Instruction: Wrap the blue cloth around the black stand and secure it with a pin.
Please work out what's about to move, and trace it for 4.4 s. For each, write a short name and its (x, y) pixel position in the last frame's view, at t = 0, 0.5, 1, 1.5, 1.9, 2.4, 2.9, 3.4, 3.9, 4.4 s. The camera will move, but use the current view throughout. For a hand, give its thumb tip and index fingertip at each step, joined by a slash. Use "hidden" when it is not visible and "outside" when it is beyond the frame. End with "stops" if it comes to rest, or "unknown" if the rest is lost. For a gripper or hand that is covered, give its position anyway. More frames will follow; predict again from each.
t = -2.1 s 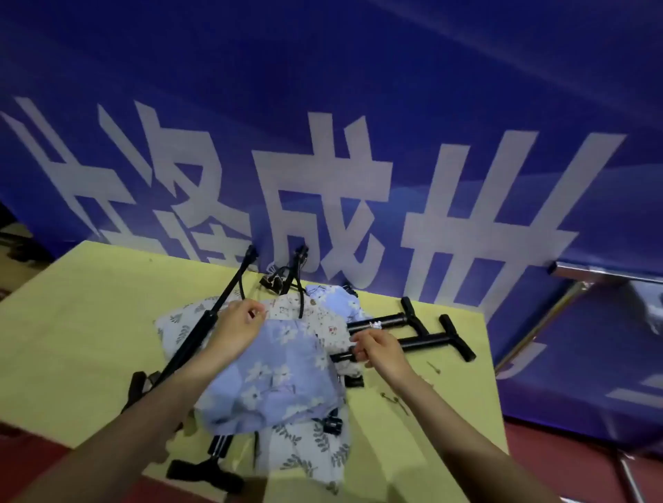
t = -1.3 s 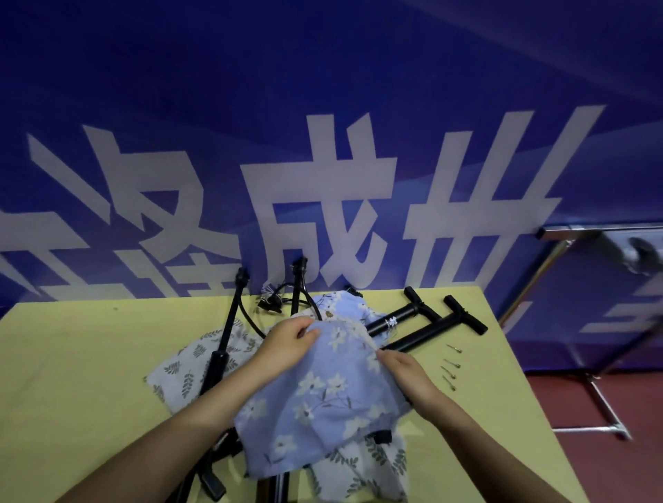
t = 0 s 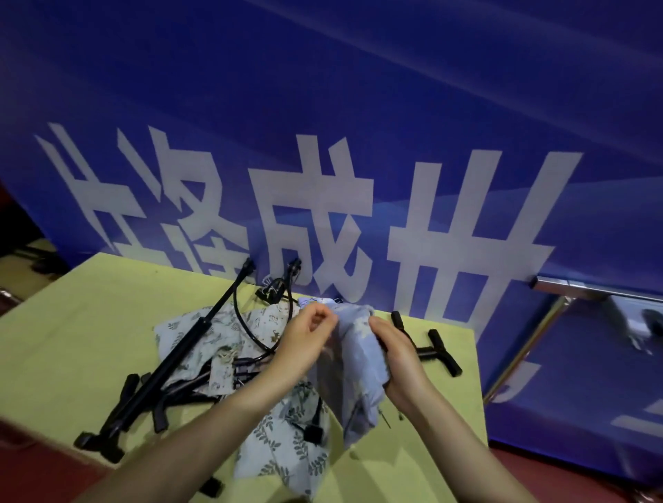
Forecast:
blue floral drawstring cloth bag: (352, 365) (343, 383) (340, 367) (347, 348) (323, 342) (320, 350) (328, 348) (332, 361) (331, 381) (332, 382)
left hand: (335, 317)/(336, 323) (343, 335)/(349, 348) (318, 320)/(325, 326) (322, 296)/(343, 305) (272, 284)/(290, 288) (279, 308)/(291, 299) (289, 327)/(308, 335) (315, 322)/(334, 331) (318, 347)/(330, 361) (320, 357)/(325, 364)
right hand: (367, 321)/(348, 324) (339, 335)/(330, 331) (369, 336)/(348, 331) (395, 336)/(377, 337) (380, 326)/(370, 320) (371, 360)/(368, 367) (386, 361)/(377, 349) (362, 373)/(353, 372) (416, 390)/(419, 391) (415, 397)/(416, 392)

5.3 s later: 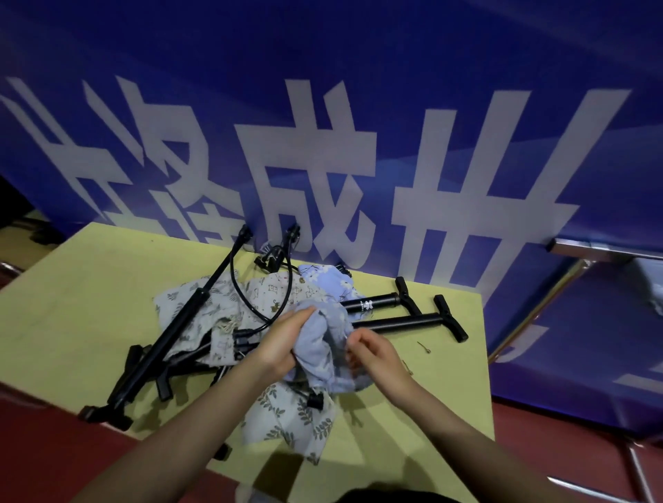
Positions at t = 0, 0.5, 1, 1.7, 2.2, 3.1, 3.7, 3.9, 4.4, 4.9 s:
blue floral drawstring cloth bag: (327, 348) (299, 383) (332, 434) (317, 424) (316, 415) (321, 403) stops
black hand air pump with hose: (172, 330) (172, 330) (172, 330) (172, 330) (172, 330) (172, 333) (156, 311) (158, 304) (229, 312) (286, 306)
left hand: (314, 313)/(324, 316) (278, 329)/(291, 327) (303, 369)/(306, 362) (272, 353)/(277, 355) (271, 342)/(267, 328) (193, 308)/(182, 325) (174, 269)/(174, 280) (170, 254)/(179, 268) (258, 267)/(265, 259) (331, 260)/(331, 268)
right hand: (350, 340)/(350, 352) (333, 358)/(335, 364) (355, 402)/(343, 392) (345, 385)/(348, 404) (337, 366)/(335, 366) (244, 299)/(250, 301) (232, 239)/(223, 244) (228, 228)/(218, 246) (336, 215)/(317, 222) (432, 220)/(408, 232)

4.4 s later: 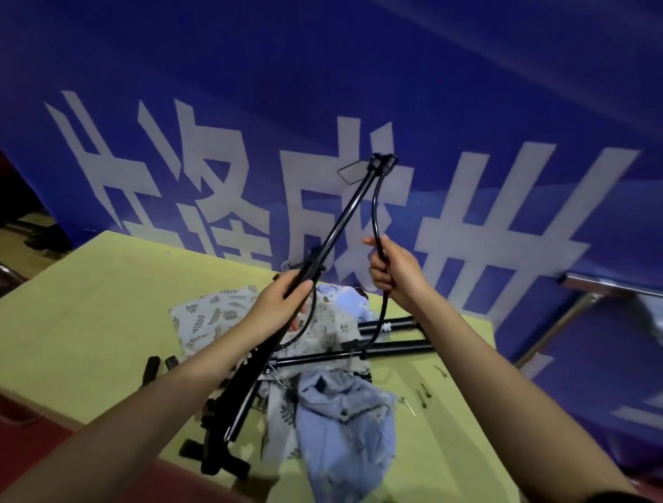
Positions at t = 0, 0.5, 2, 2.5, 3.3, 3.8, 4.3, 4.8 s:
black hand air pump with hose: (280, 324) (347, 326) (428, 332) (441, 334) (461, 341) (450, 351) (441, 359) (445, 349)
left hand: (310, 282)/(315, 275) (380, 280)/(379, 287) (452, 305)/(448, 299) (462, 303)/(455, 312) (472, 280)/(466, 302) (467, 283)/(458, 301) (456, 286)/(449, 306) (456, 252)/(461, 284)
right hand: (382, 239)/(364, 244) (473, 249)/(450, 259) (647, 225)/(609, 231) (630, 227)/(625, 235) (568, 226)/(553, 222) (502, 239)/(515, 232) (504, 240)/(499, 241) (489, 237)/(477, 224)

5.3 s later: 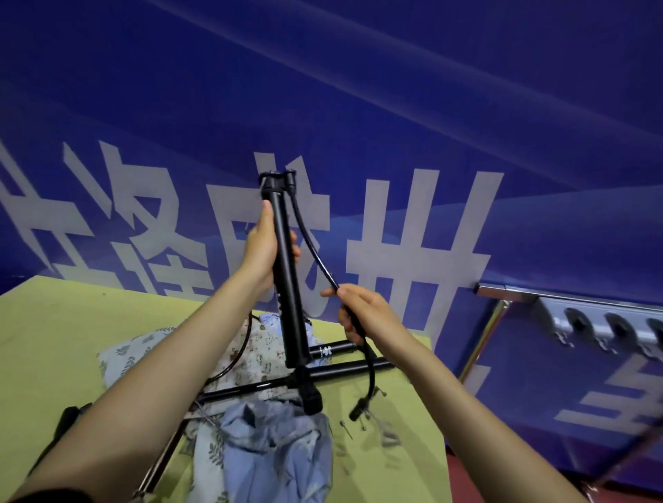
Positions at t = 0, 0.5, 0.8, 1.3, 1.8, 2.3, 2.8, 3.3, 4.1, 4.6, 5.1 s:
black hand air pump with hose: (287, 290) (270, 306) (267, 311) (267, 317) (264, 314) (264, 308) (258, 312) (268, 307) (306, 338) (359, 381) (361, 382)
left hand: (268, 201)/(290, 220) (253, 235)/(255, 251) (246, 254)/(251, 266) (283, 299)/(279, 303) (275, 291)/(277, 298) (284, 297)/(277, 299) (279, 301)/(273, 307) (292, 295)/(287, 300) (271, 302)/(285, 311) (311, 343)/(326, 353) (254, 345)/(278, 380)
right hand: (340, 289)/(322, 295) (322, 356)/(322, 353) (331, 356)/(333, 364) (368, 316)/(360, 334) (333, 356)/(319, 347) (336, 355)/(346, 364) (331, 353)/(343, 356) (338, 352)/(339, 365) (373, 374)/(380, 374) (344, 373)/(347, 345) (350, 372)/(347, 364)

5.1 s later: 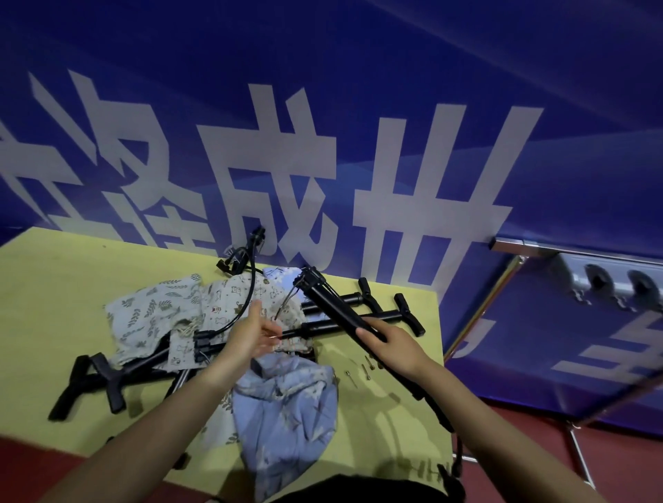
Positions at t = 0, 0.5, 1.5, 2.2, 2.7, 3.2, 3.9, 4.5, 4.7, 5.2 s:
blue floral drawstring cloth bag: (285, 415) (285, 415) (282, 420) (274, 410) (265, 405) (271, 415) (284, 406) (288, 378) (273, 381) (281, 337)
black hand air pump with hose: (368, 337) (349, 347) (352, 351) (359, 356) (347, 354) (336, 332) (334, 307) (329, 301) (322, 296) (330, 296)
left hand: (258, 300)/(283, 334) (279, 269)/(279, 266) (261, 352)/(244, 373) (278, 320)/(285, 322) (302, 323)/(303, 331) (300, 324)/(294, 354) (308, 318)/(308, 342) (305, 279)/(314, 292) (292, 278)/(295, 296) (291, 245)/(311, 248)
right hand: (356, 328)/(353, 319) (329, 319)/(327, 336) (314, 348)/(330, 355) (322, 355)/(337, 357) (301, 371)/(295, 340) (303, 366)/(310, 333) (362, 273)/(364, 292) (344, 263)/(348, 254) (346, 261)/(350, 251) (313, 313)/(313, 298)

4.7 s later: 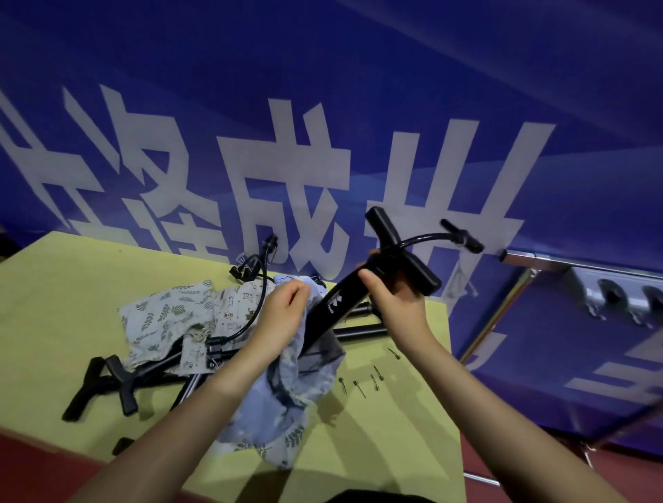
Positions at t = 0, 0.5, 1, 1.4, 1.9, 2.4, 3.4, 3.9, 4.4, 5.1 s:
blue floral drawstring cloth bag: (290, 386) (304, 341) (329, 408) (321, 395) (315, 395) (330, 392) (350, 387) (350, 404) (350, 400) (345, 366)
black hand air pump with hose: (337, 304) (345, 304) (345, 353) (337, 353) (327, 354) (323, 349) (342, 337) (343, 341) (342, 337) (350, 325)
left hand: (307, 286)/(309, 303) (308, 253)/(327, 257) (320, 275)/(323, 284) (322, 294)/(321, 311) (300, 289)/(317, 291) (300, 302)/(307, 295) (333, 311)/(341, 308) (332, 303)/(333, 282) (343, 387)/(339, 394) (301, 294)/(306, 300)
right hand: (361, 269)/(365, 261) (328, 320)/(328, 305) (343, 320)/(327, 339) (346, 319)/(344, 322) (337, 327)/(327, 328) (348, 318)/(349, 330) (383, 272)/(388, 284) (356, 318)/(361, 311) (356, 306)/(366, 306) (363, 314)/(354, 306)

